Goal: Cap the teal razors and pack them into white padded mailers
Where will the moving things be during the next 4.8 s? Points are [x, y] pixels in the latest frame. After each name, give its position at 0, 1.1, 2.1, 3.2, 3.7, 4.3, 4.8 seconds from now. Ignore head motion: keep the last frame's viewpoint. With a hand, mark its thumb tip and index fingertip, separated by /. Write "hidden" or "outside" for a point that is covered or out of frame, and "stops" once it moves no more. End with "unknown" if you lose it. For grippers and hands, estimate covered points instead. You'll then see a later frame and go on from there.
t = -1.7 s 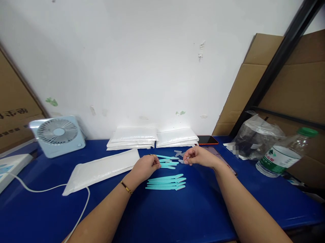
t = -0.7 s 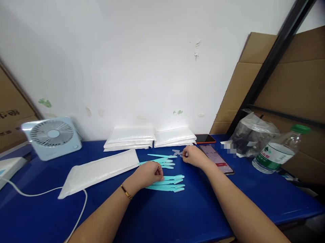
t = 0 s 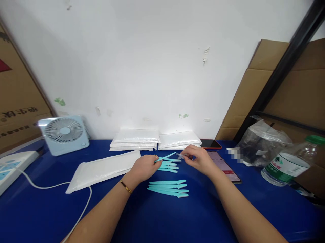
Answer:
teal razor: [168, 182] [168, 182] [167, 160] hidden hidden hidden hidden
teal razor: [168, 186] [168, 186] [168, 186] [169, 185] [167, 160] [166, 163] hidden
clear razor cap: hidden [191, 152] [182, 156] hidden hidden hidden hidden
clear razor cap: hidden hidden hidden [186, 162] [179, 157] [175, 162] hidden
left hand: [163, 160]/[156, 167] [165, 182]/[164, 180] [161, 159]/[160, 163] [167, 182]/[165, 185] [166, 165]/[159, 171] [166, 167]/[160, 170] [169, 192]/[167, 188]
right hand: [185, 157]/[181, 157] [191, 154]/[189, 155] [184, 155]/[183, 154] [190, 163]/[189, 163] [185, 158]/[180, 157] [179, 162]/[174, 160] [182, 160]/[178, 159]

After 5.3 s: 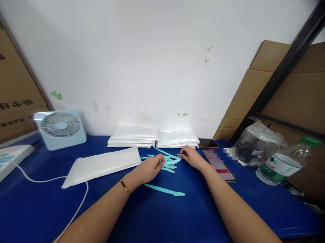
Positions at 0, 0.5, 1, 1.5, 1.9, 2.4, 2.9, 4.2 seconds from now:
teal razor: [165, 190] [165, 190] [165, 190] [166, 191] [166, 176] [167, 157] hidden hidden
clear razor cap: hidden hidden hidden [179, 161] [180, 163] [177, 151] hidden hidden
left hand: [165, 163]/[164, 168] [162, 157]/[160, 165] [162, 159]/[159, 165] [166, 193]/[166, 184] [162, 176]/[163, 179] [164, 161]/[163, 163] [160, 159]/[161, 162] [166, 165]/[166, 160]
right hand: [182, 155]/[180, 155] [183, 151]/[181, 150] [176, 158]/[173, 157] [181, 163]/[179, 163] [184, 163]/[182, 163] [181, 148]/[183, 148] [171, 163]/[173, 149] [181, 146]/[171, 142]

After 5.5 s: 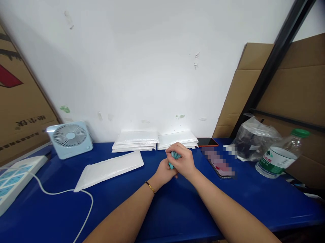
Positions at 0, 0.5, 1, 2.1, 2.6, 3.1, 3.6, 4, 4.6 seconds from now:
white padded mailer: [110, 169] [110, 169] [110, 169] [130, 170] [172, 201] [165, 190] [162, 174] [161, 173] [157, 171]
bunch of teal razors: [173, 159] [180, 174] [173, 168] [199, 172] [198, 167] [218, 166] [212, 172] [197, 165] [191, 162]
left hand: [179, 170]/[178, 172] [170, 165]/[169, 165] [169, 168]/[166, 168] [143, 183]/[148, 183] [166, 204]/[166, 174] [166, 188]/[167, 184] [173, 166]/[171, 150] [165, 185]/[169, 164] [162, 180]/[169, 163]
right hand: [170, 153]/[166, 153] [175, 177]/[174, 170] [178, 169]/[175, 165] [189, 178]/[196, 183] [205, 172]/[203, 172] [223, 171]/[221, 170] [221, 176]/[219, 176] [207, 163]/[205, 163] [201, 155]/[200, 158]

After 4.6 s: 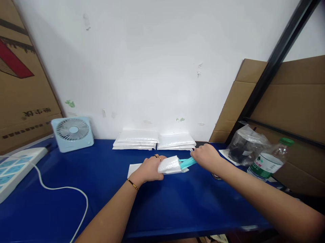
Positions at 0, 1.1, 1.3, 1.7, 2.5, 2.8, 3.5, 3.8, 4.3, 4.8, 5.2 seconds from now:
white padded mailer: [158, 168] [156, 176] [154, 176] [152, 178] [149, 179] stops
bunch of teal razors: [189, 162] [184, 173] [183, 173] [181, 173] [177, 178] [177, 178] [177, 178] [176, 179] [178, 179] [178, 182] hidden
left hand: [161, 177]/[168, 162] [163, 191]/[174, 164] [166, 190]/[173, 166] [169, 191]/[172, 166] [170, 194]/[172, 162] stops
right hand: [199, 156]/[197, 159] [190, 171]/[187, 170] [183, 182]/[174, 165] [181, 168]/[176, 156] [182, 172]/[182, 163] [180, 183]/[182, 165] [170, 192]/[175, 162] [171, 193]/[177, 164] [178, 192]/[181, 164] [180, 197]/[183, 170] [180, 197]/[184, 172]

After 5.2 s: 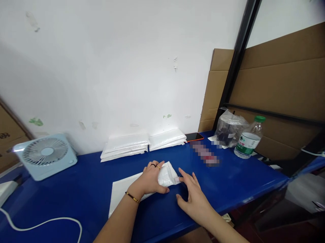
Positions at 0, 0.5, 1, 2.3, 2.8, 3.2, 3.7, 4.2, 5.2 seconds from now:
white padded mailer: [144, 185] [145, 186] [143, 189] [145, 168] [170, 131] [166, 135] stops
white padded mailer: [125, 143] [125, 143] [125, 143] [125, 143] [125, 143] [125, 143] [124, 143] [140, 146] [128, 145]
left hand: [169, 194]/[166, 161] [170, 197]/[169, 162] [175, 204]/[173, 177] [158, 161]/[162, 152] [130, 150]/[132, 149] [129, 152]/[131, 152] [131, 151]/[132, 151] [135, 148]/[136, 141] [133, 140]/[132, 134]
right hand: [179, 194]/[178, 168] [180, 178]/[182, 181] [175, 177]/[174, 181] [166, 162]/[165, 162] [182, 123]/[183, 127] [173, 127]/[176, 125] [147, 138]/[144, 138] [163, 144]/[163, 143] [166, 145]/[166, 151]

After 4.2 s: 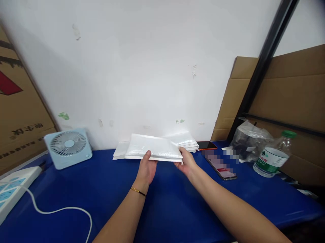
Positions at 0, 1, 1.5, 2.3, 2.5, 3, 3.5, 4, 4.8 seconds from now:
white padded mailer: [153, 148] [144, 146] [124, 149] [114, 166] [115, 170] stops
bunch of teal razors: hidden [176, 161] [180, 154] [175, 165] [174, 169] [181, 177] [184, 180] [180, 184] [180, 184]
teal razor: hidden hidden hidden hidden hidden hidden hidden [181, 173] [176, 164]
clear razor cap: hidden hidden hidden hidden hidden hidden hidden [189, 170] [185, 162]
left hand: [151, 150]/[151, 143] [152, 142]/[150, 135] [133, 143]/[131, 137] [113, 158]/[77, 162] [138, 153]/[129, 143] [185, 183]/[179, 170] [182, 190]/[188, 174] [178, 173]/[177, 175] [170, 164]/[171, 166]
right hand: [176, 149]/[177, 148] [179, 151]/[179, 157] [192, 147]/[189, 151] [186, 151]/[185, 157] [183, 153]/[184, 159] [184, 160]/[183, 166] [187, 161]/[185, 163] [191, 174]/[188, 170] [185, 161]/[184, 164]

